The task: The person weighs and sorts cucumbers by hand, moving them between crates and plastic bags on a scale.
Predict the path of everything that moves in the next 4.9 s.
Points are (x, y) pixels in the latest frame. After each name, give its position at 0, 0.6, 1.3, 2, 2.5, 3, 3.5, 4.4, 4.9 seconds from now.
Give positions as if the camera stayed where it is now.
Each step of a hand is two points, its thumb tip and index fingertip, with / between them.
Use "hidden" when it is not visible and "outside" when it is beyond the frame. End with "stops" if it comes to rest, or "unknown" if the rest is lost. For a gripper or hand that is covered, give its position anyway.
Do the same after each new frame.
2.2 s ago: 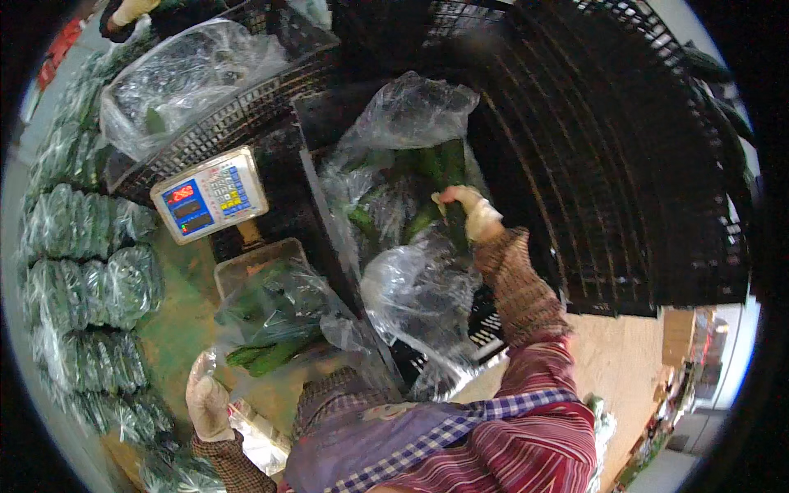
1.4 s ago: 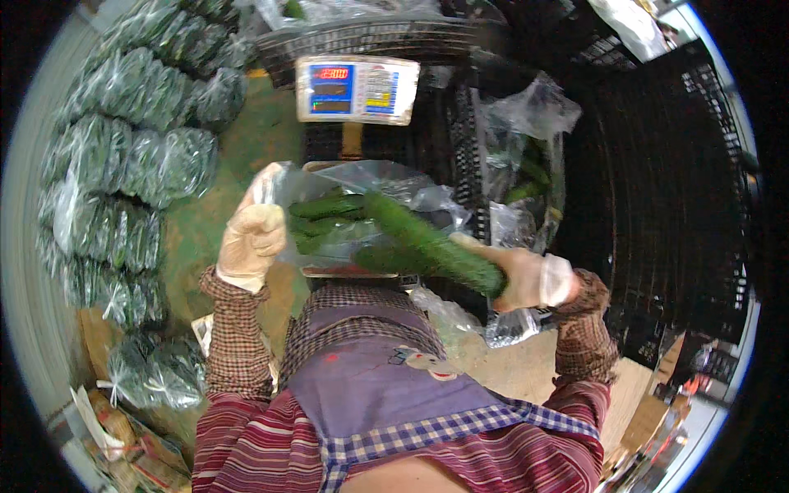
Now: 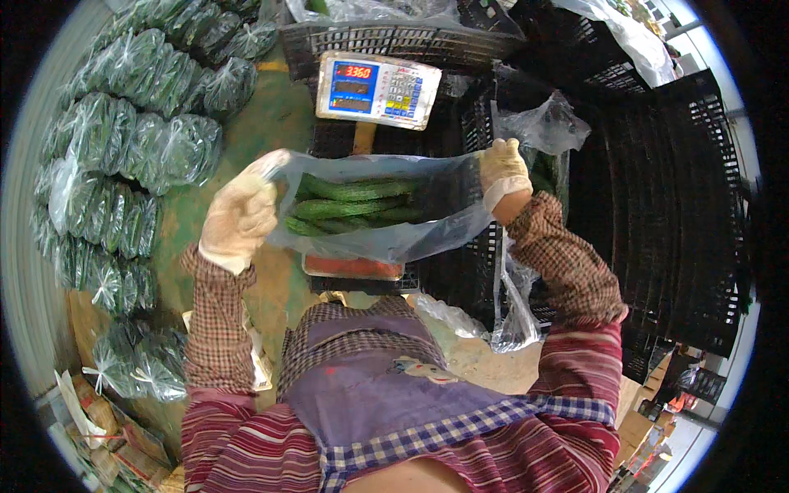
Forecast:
clear plastic bag of cucumbers: (376, 206) (376, 219) (351, 223) stops
crumpled clear plastic liner: (536, 160) (499, 209) (493, 215) (522, 209) (490, 214) (514, 210) (537, 191) stops
thick green cucumber: hidden hidden hidden (513, 194) (513, 194) (513, 194) (493, 225) (492, 232) (506, 219)
bumpy green cucumber: hidden hidden hidden hidden (532, 194) hidden hidden (529, 233) (539, 226)
slender green cucumber: hidden hidden hidden (543, 180) (543, 180) (543, 180) (543, 180) (511, 175) (566, 188)
left hand: (259, 180)/(283, 153) (304, 210)/(297, 190) (492, 164)/(493, 139) (530, 88)/(523, 63) (513, 139)/(505, 121) (506, 241)/(506, 227) (532, 220)/(522, 217) (536, 235)/(531, 217) (548, 246)/(536, 201)
right hand: (481, 175)/(484, 161) (557, 174)/(569, 160) (558, 195)/(560, 193) (621, 185)/(626, 180) (509, 240)/(512, 239) (524, 244)/(520, 227) (510, 207)/(508, 192) (526, 191)/(530, 178) (572, 207)/(550, 187)

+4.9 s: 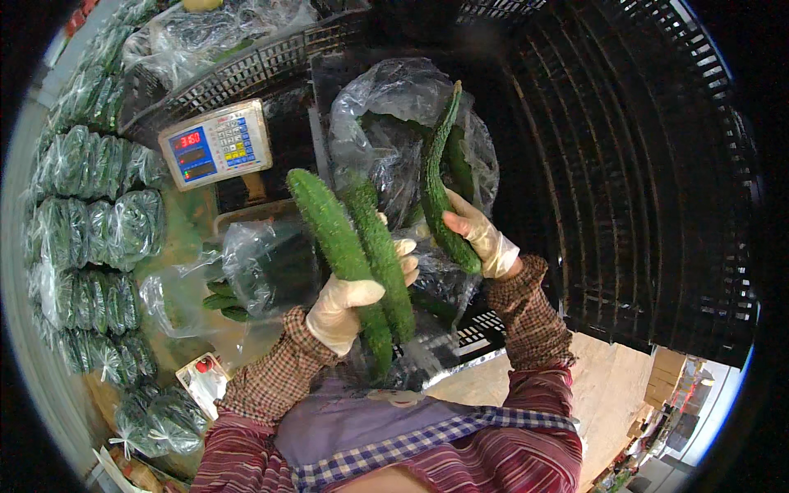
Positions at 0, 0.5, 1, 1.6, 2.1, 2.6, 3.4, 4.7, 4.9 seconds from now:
clear plastic bag of cucumbers: (234, 281) (234, 281) (234, 281) (216, 293) (260, 277) (235, 297) (249, 285) stops
thick green cucumber: (345, 256) (343, 257) (274, 277) (228, 370) (190, 321) hidden hidden hidden hidden
bumpy green cucumber: (382, 259) (368, 335) (334, 261) (259, 352) hidden hidden hidden hidden hidden
slender green cucumber: (434, 185) (396, 229) (287, 223) (213, 321) hidden hidden hidden hidden hidden
pair of long and short cucumbers: hidden hidden hidden hidden hidden (391, 193) (447, 185) (444, 149) (440, 149)
left hand: (380, 292)/(382, 222) (361, 321)/(368, 237) (256, 393)/(238, 353) (162, 331)/(162, 287) (157, 325)/(156, 287) (149, 323)/(157, 289) (173, 308)/(176, 289) (176, 321)/(181, 302) (176, 320)/(180, 301)
right hand: (444, 210)/(423, 186) (373, 318)/(420, 208) (311, 340)/(293, 262) (245, 334)/(230, 326) (298, 278)/(335, 265) (304, 299)/(321, 269) (452, 217)/(453, 200) (446, 180)/(464, 172) (440, 183)/(465, 168)

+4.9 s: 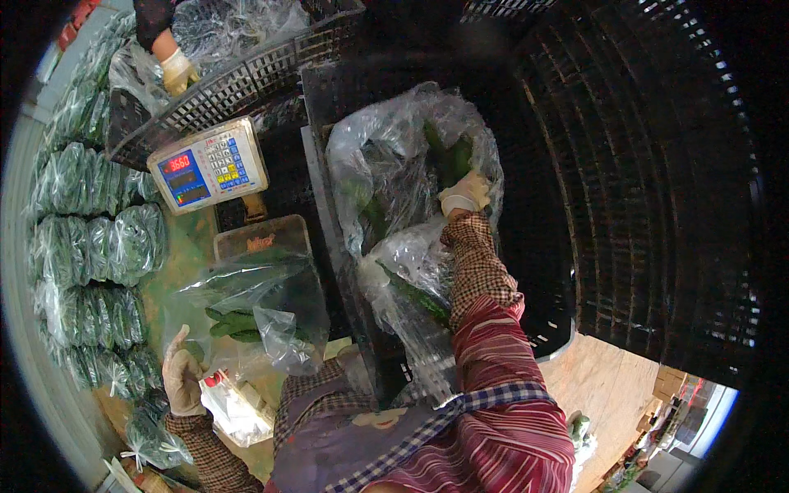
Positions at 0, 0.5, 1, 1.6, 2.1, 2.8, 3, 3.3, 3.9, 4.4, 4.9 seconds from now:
clear plastic bag of cucumbers: (249, 314) (245, 330) (220, 359) (192, 350) (189, 349) (201, 395) (205, 382) (218, 353) (239, 310) (248, 303) (244, 304)
crumpled clear plastic liner: (409, 222) (409, 222) (409, 222) (409, 222) (409, 222) hidden hidden hidden (403, 232) (423, 218) (402, 252)
pair of long and short cucumbers: (449, 158) (562, 279) (215, 381) (217, 335) (210, 329) hidden hidden hidden hidden hidden hidden
left hand: (181, 351)/(184, 329) (171, 346)/(177, 317) (162, 351)/(159, 311) (161, 352)/(159, 316) (160, 360)/(157, 324) (158, 349)/(162, 350) (167, 329)/(167, 346) (149, 281)/(153, 293) (175, 341)/(181, 317) (163, 353)/(174, 358) (180, 356)/(172, 341)
right hand: (449, 194)/(476, 177) (621, 277)/(598, 193) (267, 391)/(219, 307) (252, 346)/(246, 323) (232, 316)/(225, 302) (177, 322)/(183, 326) (158, 340)/(164, 340) (155, 350)/(159, 347) (450, 154)/(439, 146) (436, 79)/(436, 82) (436, 163)/(445, 159)

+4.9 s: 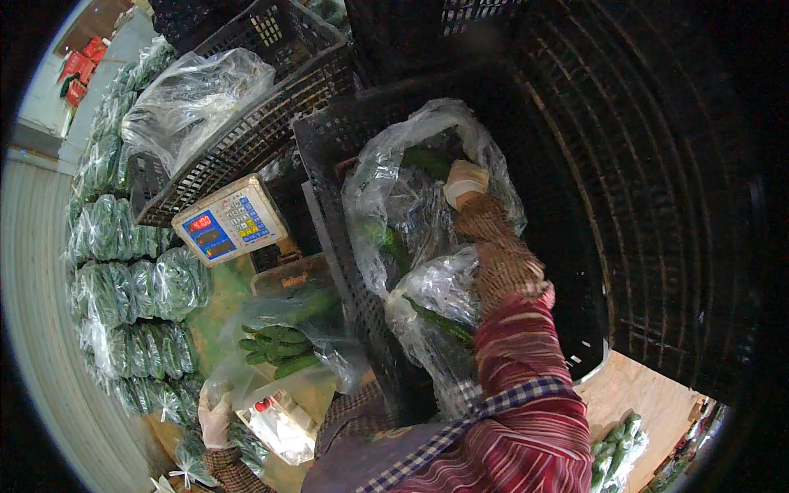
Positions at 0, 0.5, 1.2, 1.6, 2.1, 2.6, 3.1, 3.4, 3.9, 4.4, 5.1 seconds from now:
clear plastic bag of cucumbers: (281, 343) (292, 334) (293, 337) (275, 349) (288, 341) (291, 344) (289, 344) (290, 342) (291, 341) (289, 345) (297, 346)
long curved cucumber: (432, 164) (542, 214) (213, 346) (171, 376) (304, 312) hidden hidden hidden hidden hidden hidden
small hooked cucumber: (388, 243) (388, 243) hidden hidden hidden (406, 249) (436, 223) (474, 256) (401, 278) (319, 351) (303, 386)
left hand: (224, 392)/(216, 379) (214, 370)/(215, 356) (210, 380)/(205, 346) (206, 389)/(204, 356) (203, 388)/(198, 351) (199, 385)/(190, 353) (205, 387)/(195, 359) (206, 382)/(197, 351) (210, 384)/(202, 350) (216, 394)/(211, 364) (232, 393)/(235, 379)
right hand: (459, 182)/(468, 176) (567, 297)/(600, 254) (310, 417)/(272, 393) (209, 417)/(202, 376) (339, 360)/(339, 345) (408, 245)/(410, 242) (431, 232)/(439, 207) (511, 241)/(432, 220) (415, 286)/(413, 235) (350, 352)/(347, 337) (353, 400)/(354, 389)

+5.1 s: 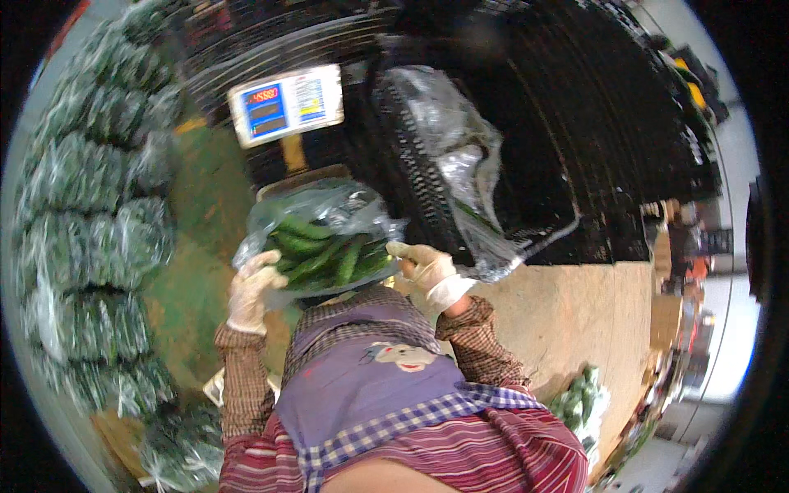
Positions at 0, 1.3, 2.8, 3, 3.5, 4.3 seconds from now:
crumpled clear plastic liner: (454, 166) (471, 163) (424, 143) (425, 146) (403, 168) (458, 140)
left hand: (270, 273)/(273, 257) (494, 293)/(494, 285) (370, 221)/(357, 208) (378, 223)/(366, 208) (433, 152)/(435, 125) (474, 102)/(475, 105)
right hand: (407, 258)/(406, 247) (507, 277)/(507, 268) (422, 185)/(423, 168) (437, 207)/(429, 184) (452, 133)/(454, 131) (531, 107)/(531, 100)

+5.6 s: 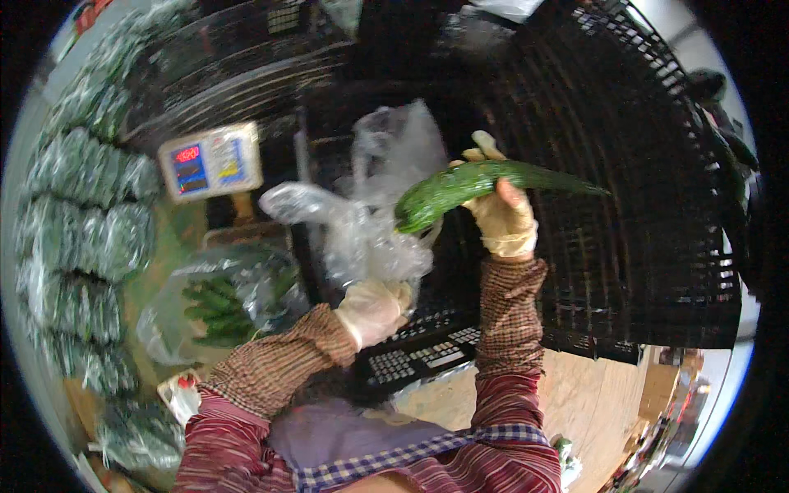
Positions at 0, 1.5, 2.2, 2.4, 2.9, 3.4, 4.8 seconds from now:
clear plastic bag of cucumbers: (224, 302) (235, 301) (245, 341) stops
crumpled clear plastic liner: (376, 216) (356, 223) (561, 455) outside outside outside outside
black plastic crate: (413, 240) (413, 240) (413, 240) (413, 240) (413, 240) (413, 240) (450, 430)
tapered green cucumber: (481, 181) (231, 309) hidden hidden hidden hidden hidden
left hand: (391, 309)/(397, 286) (160, 342)/(145, 331) (212, 325)/(196, 297) (323, 407)/(342, 401) (419, 491)/(442, 487) (367, 449)/(380, 442) (366, 479)/(365, 440)
right hand: (504, 180)/(481, 142) (347, 249)/(359, 218) (535, 333)/(548, 318) (489, 434)/(503, 428) outside outside/(429, 487) outside

